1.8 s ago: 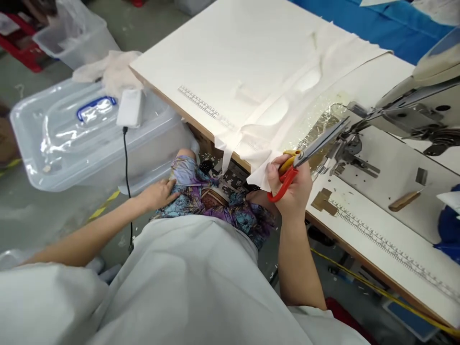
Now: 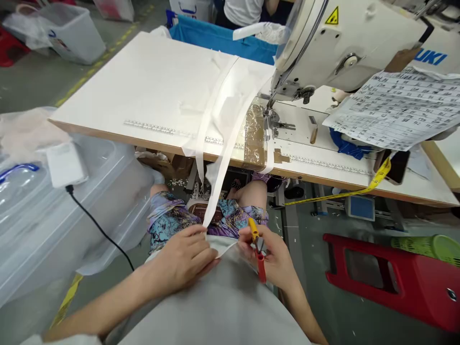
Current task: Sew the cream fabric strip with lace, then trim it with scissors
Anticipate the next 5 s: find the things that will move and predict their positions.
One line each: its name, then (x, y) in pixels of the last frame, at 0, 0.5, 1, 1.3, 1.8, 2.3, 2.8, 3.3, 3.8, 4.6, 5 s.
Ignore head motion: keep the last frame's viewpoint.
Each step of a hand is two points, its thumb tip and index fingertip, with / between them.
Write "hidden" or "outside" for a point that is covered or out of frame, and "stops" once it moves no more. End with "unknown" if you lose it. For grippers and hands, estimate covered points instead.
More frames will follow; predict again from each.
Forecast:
red and yellow handled scissors: (257, 247) (235, 233) (255, 209) (250, 214) (244, 213) (243, 218) (242, 214) (259, 218) (247, 214) (232, 208) (231, 207)
cream fabric strip with lace: (224, 139) (216, 141) (218, 143) (219, 146) (220, 148) (220, 152) (222, 150) (223, 146) (212, 158) (221, 157) (224, 156)
left hand: (214, 255)/(212, 261) (222, 231)/(219, 239) (226, 202)/(219, 208) (226, 197)/(221, 205) (221, 194)/(215, 204) (219, 199)/(214, 209) (230, 208)/(222, 213) (229, 135)/(230, 129) (206, 169)/(203, 178) (210, 193)/(207, 203) (211, 193)/(208, 203)
right hand: (245, 246)/(241, 239) (228, 233)/(235, 236) (241, 214)/(246, 213) (240, 222)/(255, 225) (232, 220)/(252, 219) (230, 219)/(253, 220) (229, 217)/(244, 220) (247, 210)/(252, 214) unknown

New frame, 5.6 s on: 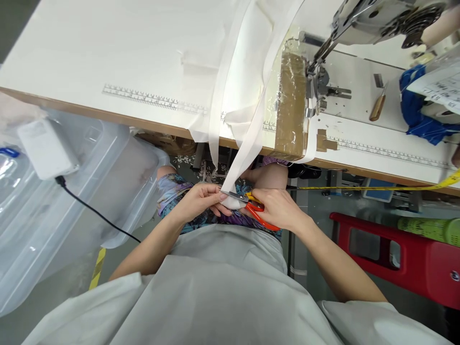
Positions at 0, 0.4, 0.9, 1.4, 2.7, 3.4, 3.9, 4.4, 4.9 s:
red and yellow handled scissors: (250, 204) (269, 207) (278, 213) (275, 218) (261, 214) (257, 211) (263, 199) (356, 226) (354, 255)
cream fabric strip with lace: (248, 142) (246, 138) (242, 142) (233, 130) (232, 132) (233, 134) (234, 126) (243, 125) (227, 145)
left hand: (232, 195)/(227, 203) (223, 190)/(225, 181) (221, 167)/(219, 173) (234, 210)/(233, 212) (237, 194)/(230, 202) (238, 196)/(230, 207) (250, 191)/(243, 191) (279, 60)/(266, 76) (214, 186)/(211, 190)
right hand: (241, 206)/(262, 206) (254, 207)/(275, 211) (263, 214)/(274, 221) (262, 221)/(274, 228) (247, 218)/(271, 218) (246, 212)/(269, 214) (249, 200)/(255, 204) (320, 219)/(321, 217) (332, 250)/(339, 253)

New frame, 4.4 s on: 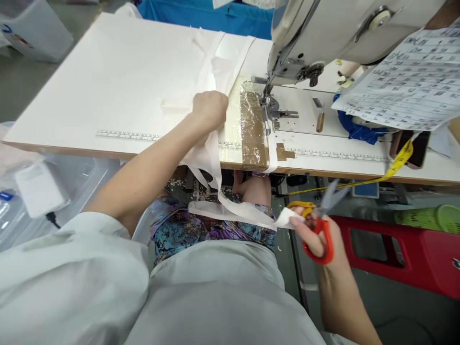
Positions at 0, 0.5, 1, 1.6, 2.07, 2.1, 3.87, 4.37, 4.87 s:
red and yellow handled scissors: (318, 220) (333, 251) (244, 230) (235, 225) (236, 224) (236, 224) (261, 224) (263, 217) (266, 220)
cream fabric strip with lace: (212, 149) (206, 165) (217, 162) (220, 165) (221, 163) (222, 163) (206, 142) (205, 144) (209, 146)
left hand: (233, 100)/(224, 112) (194, 202)/(195, 207) (207, 219)/(208, 223) stops
right hand: (288, 219)/(292, 217) (313, 249)/(323, 252) (231, 237)/(252, 235) (224, 228)/(247, 226) (225, 227)/(246, 226) (225, 227)/(245, 226) (248, 230)/(267, 234) (253, 223)/(272, 225) (254, 221)/(273, 223)

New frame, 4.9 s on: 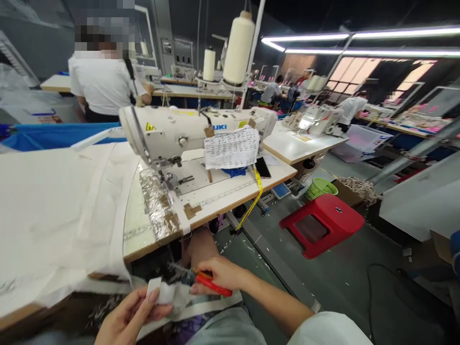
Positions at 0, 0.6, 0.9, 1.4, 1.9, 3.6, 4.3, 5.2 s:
red and yellow handled scissors: (201, 279) (191, 285) (188, 289) (187, 292) (188, 292) hidden (178, 306) (171, 302)
cream fabric strip with lace: (108, 244) (112, 236) (113, 241) (117, 242) (117, 242) (113, 259) (122, 249) (123, 251)
left hand: (164, 281)/(165, 285) (153, 291)/(161, 297) (149, 295)/(156, 302) (147, 295)/(156, 303) (149, 297)/(156, 306) (96, 248)/(102, 255) (126, 324)/(135, 330) (125, 322)/(134, 334)
right hand: (189, 291)/(210, 276) (176, 306)/(199, 290) (174, 310)/(198, 292) (172, 307)/(199, 286) (175, 304)/(198, 286) unknown

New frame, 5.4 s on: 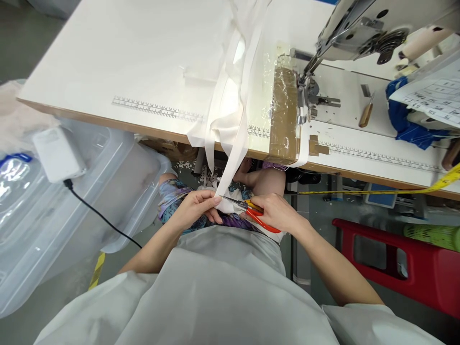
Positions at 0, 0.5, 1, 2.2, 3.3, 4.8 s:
red and yellow handled scissors: (252, 210) (249, 208) (269, 216) (265, 214) (258, 213) (285, 215)
cream fabric strip with lace: (234, 142) (230, 132) (228, 124) (208, 126) (208, 127) (203, 120)
left hand: (225, 198)/(222, 207) (224, 196)/(221, 204) (229, 161)/(228, 166) (239, 195)/(236, 197) (232, 192)/(228, 200) (214, 79)/(215, 75)
right hand: (239, 211)/(263, 212) (239, 209)/(260, 210) (253, 213)/(267, 218) (251, 219)/(269, 219) (242, 213)/(266, 215) (270, 211)/(271, 213)

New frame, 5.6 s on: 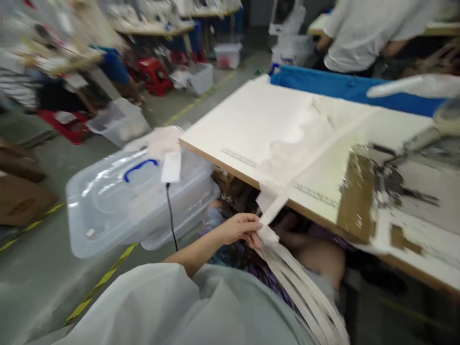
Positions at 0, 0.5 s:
red and yellow handled scissors: (320, 298) (304, 292)
cream fabric strip with lace: (277, 201) (287, 200)
left hand: (266, 227)/(260, 231) (273, 252)/(264, 257)

